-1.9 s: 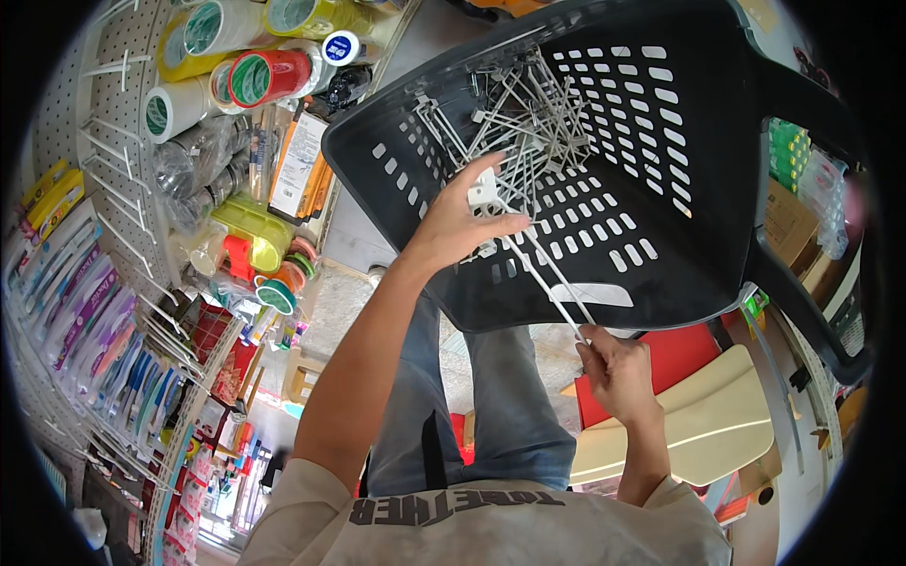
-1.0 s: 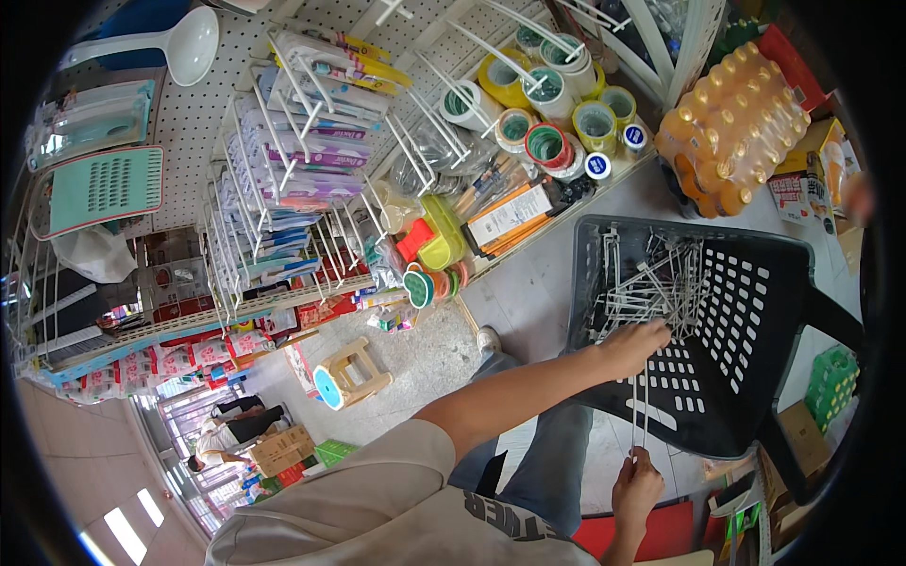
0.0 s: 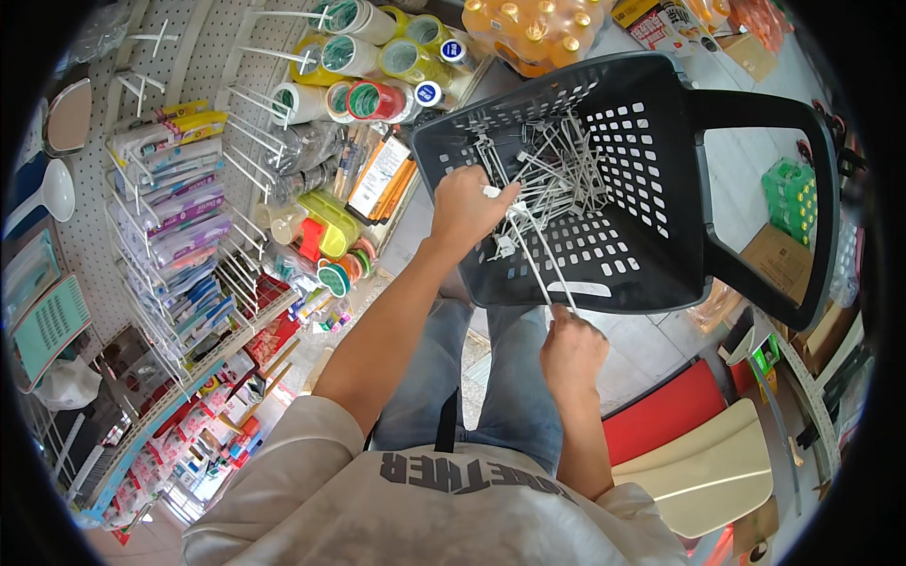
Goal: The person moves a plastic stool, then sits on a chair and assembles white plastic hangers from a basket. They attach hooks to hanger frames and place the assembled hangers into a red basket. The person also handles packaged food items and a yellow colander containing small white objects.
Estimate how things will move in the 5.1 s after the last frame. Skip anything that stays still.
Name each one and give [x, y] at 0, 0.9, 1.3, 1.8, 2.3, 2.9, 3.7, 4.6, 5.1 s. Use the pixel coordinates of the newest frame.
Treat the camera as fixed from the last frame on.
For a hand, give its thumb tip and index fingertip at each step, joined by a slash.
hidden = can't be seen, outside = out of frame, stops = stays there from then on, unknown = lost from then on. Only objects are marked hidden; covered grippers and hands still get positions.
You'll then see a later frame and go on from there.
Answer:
white double-prong display hook: [494, 197] [431, 292] [365, 440] [325, 542] outside outside [342, 564] [298, 532] [265, 529]
white display hook with T-bar: [542, 259] [529, 293] [443, 411] [346, 534] [346, 534] [350, 536] [332, 541] [286, 525] [271, 517]
left hand: [512, 189]/[481, 199] [458, 285]/[436, 285] [392, 437]/[351, 420] [342, 541]/[309, 536] outside outside [343, 562]/[331, 560] [300, 530]/[292, 531] [257, 525]/[259, 522]
right hand: [562, 327]/[560, 322] [590, 344]/[582, 332] [504, 451]/[502, 446] [364, 541]/[362, 538] [350, 534]/[348, 531] [345, 534]/[342, 532] [320, 538]/[314, 536] [281, 540]/[270, 538] [284, 510]/[277, 504]

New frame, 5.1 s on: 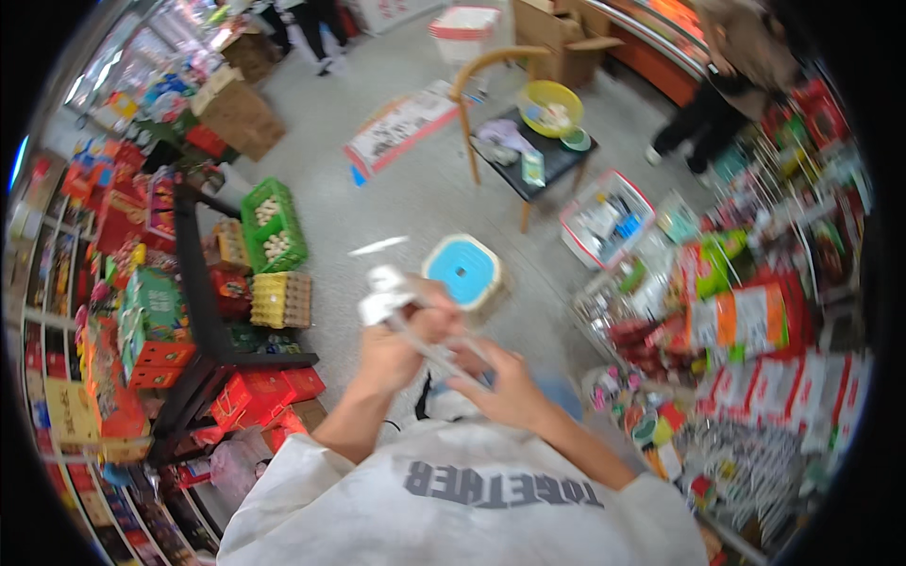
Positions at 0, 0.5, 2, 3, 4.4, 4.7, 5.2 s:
white double-prong display hook: [413, 337] [481, 222] [298, 230] [286, 242] [350, 187] [344, 177] [265, 183]
white display hook with T-bar: [436, 340] [507, 208] [308, 201] [296, 218] [355, 169] [353, 157] [273, 169]
left hand: [442, 313]/[444, 314] [500, 153]/[510, 159] [241, 175]/[263, 164] [232, 189]/[248, 185] [284, 126]/[303, 114] [314, 117]/[312, 102] [231, 146]/[241, 145]
right hand: [452, 384]/[455, 343] [516, 274]/[510, 261] [394, 248]/[390, 234] [365, 275]/[374, 246] [433, 249]/[433, 212] [422, 239]/[435, 219] [308, 231]/[317, 228]

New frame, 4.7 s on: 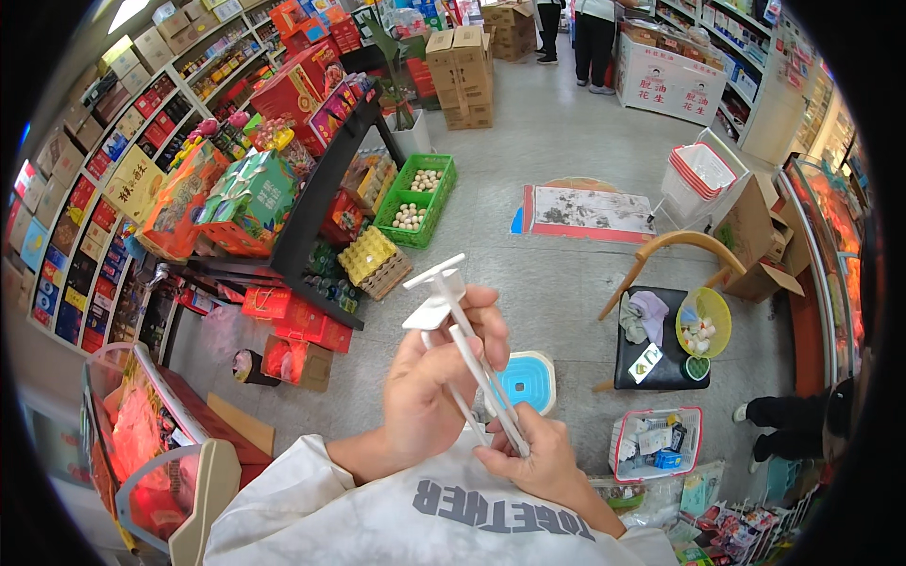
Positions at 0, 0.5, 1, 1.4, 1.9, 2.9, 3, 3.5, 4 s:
white double-prong display hook: [457, 375] [410, 252] [361, 162] [444, 107] [440, 63] [478, 49] [481, 50] [485, 48] [499, 54]
white display hook with T-bar: [481, 361] [426, 245] [370, 158] [453, 104] [446, 61] [477, 49] [479, 49] [483, 46] [496, 53]
left hand: [461, 343]/[484, 291] [394, 208]/[414, 190] [352, 128]/[362, 122] [436, 76]/[438, 75] [438, 40]/[431, 44] [475, 52]/[465, 50] [477, 52]/[467, 48] unknown
right hand: [474, 453]/[503, 436] [413, 329]/[425, 324] [377, 209]/[385, 205] [449, 148]/[455, 149] [455, 86]/[460, 85] [489, 49]/[493, 49] [491, 50]/[496, 50] stops

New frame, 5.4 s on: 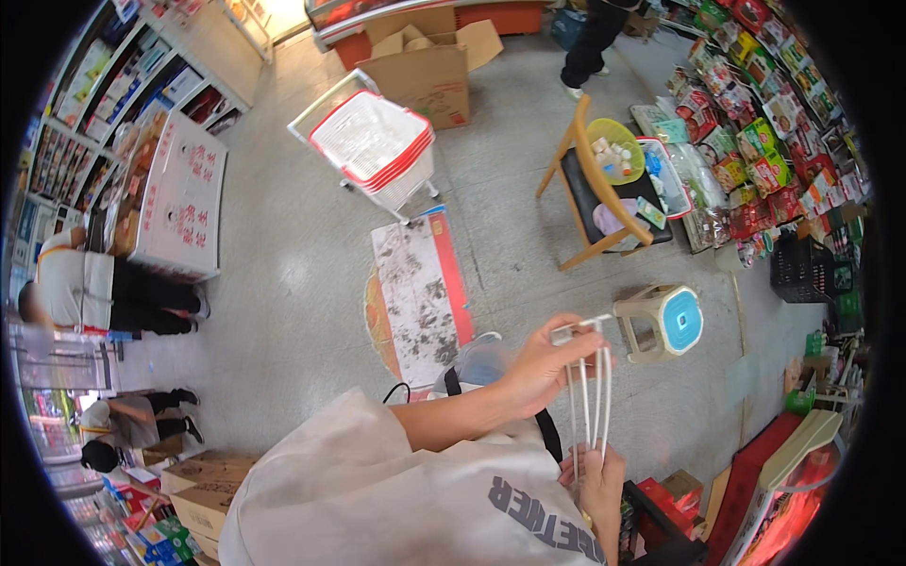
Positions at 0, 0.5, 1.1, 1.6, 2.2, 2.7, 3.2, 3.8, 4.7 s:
white double-prong display hook: [579, 403] [715, 358] [768, 289] [788, 241] [800, 290] [782, 280] [734, 242] [725, 232] [748, 262]
white display hook with T-bar: [603, 396] [733, 352] [777, 285] [797, 236] [806, 288] [788, 277] [739, 239] [731, 229] [758, 263]
beige plastic stool with blue seat: [665, 321] [665, 321] [665, 321] [665, 321] [665, 321] [665, 311] [638, 316] [618, 282] hidden
left hand: [593, 340]/[590, 333] [742, 305]/[732, 303] [780, 247]/[772, 245] [796, 201]/[788, 202] [738, 238]/[731, 235] [672, 306]/[658, 300] [656, 317]/[645, 308] [635, 297]/[628, 296] [653, 261]/[645, 264]
right hand: [589, 445]/[573, 456] [717, 397]/[688, 414] [772, 323]/[757, 342] [797, 272]/[784, 288] [809, 310]/[803, 321] [792, 294]/[790, 308] [746, 253]/[745, 262] [734, 246]/[732, 253] [750, 280]/[743, 286]

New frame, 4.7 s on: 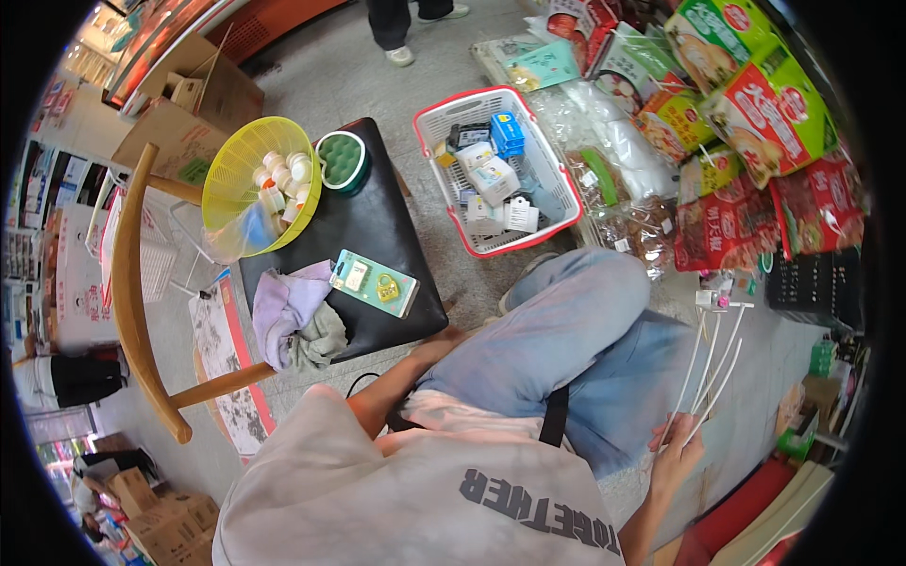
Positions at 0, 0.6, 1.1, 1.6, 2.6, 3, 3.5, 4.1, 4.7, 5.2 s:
white double-prong display hook: [698, 361] [661, 337] [622, 299] [612, 272] [585, 245] [555, 266] [545, 333] [535, 307] [544, 271] [554, 259]
white display hook with T-bar: [723, 368] [695, 340] [644, 307] [677, 287] [623, 267] [615, 290] [608, 325] [622, 321] [595, 280] [589, 283]
left hand: [471, 340]/[465, 339] [483, 349]/[487, 319] [646, 320]/[645, 306] [626, 277]/[623, 258] [603, 188]/[582, 212] [563, 220]/[558, 246] [597, 371]/[574, 342] [560, 268]/[561, 273] [570, 223]/[570, 221] [584, 206]/[580, 212]
right hand: [687, 415]/[668, 420] [659, 392]/[634, 398] [626, 354]/[599, 365] [643, 329]/[619, 341] [656, 301]/[669, 289] [634, 306]/[642, 299] [630, 291]/[622, 276] [618, 286]/[616, 266] [577, 280]/[574, 254] [571, 288]/[574, 254]

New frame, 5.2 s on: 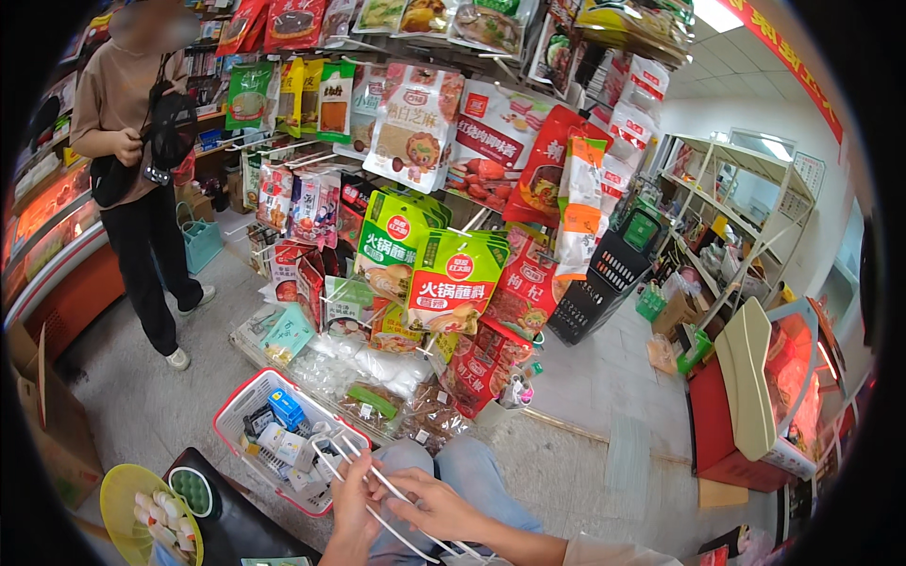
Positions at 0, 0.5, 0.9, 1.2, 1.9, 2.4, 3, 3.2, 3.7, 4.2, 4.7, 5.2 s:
white double-prong display hook: [371, 495] [380, 501] [374, 501] [364, 501] [339, 512] [344, 530] [350, 517] [348, 502] [343, 472] [362, 488] [361, 505] [352, 517]
white display hook with T-bar: [399, 495] [412, 500] [406, 496] [401, 490] [370, 508] [375, 531] [377, 523] [378, 512] [394, 461] [407, 464] [398, 492] [383, 514]
left hand: [364, 455]/[365, 458] [366, 454]/[367, 457] [364, 461]/[365, 457] [345, 459]/[354, 456] [323, 477]/[327, 470] [326, 491]/[332, 489] [341, 482]/[348, 475] [347, 474]/[347, 467] [336, 439]/[353, 433] [332, 440]/[368, 448] [327, 460]/[351, 475] [310, 475]/[336, 490]
right hand: [391, 506]/[379, 486] [404, 504]/[395, 490] [406, 511]/[398, 502] [406, 503]/[402, 501] [371, 526]/[369, 509] [370, 545]/[368, 529] [372, 541]/[372, 545] [372, 531]/[372, 537] [397, 480]/[390, 493] [404, 483]/[409, 484] [389, 504]/[400, 508] [369, 513]/[378, 516]

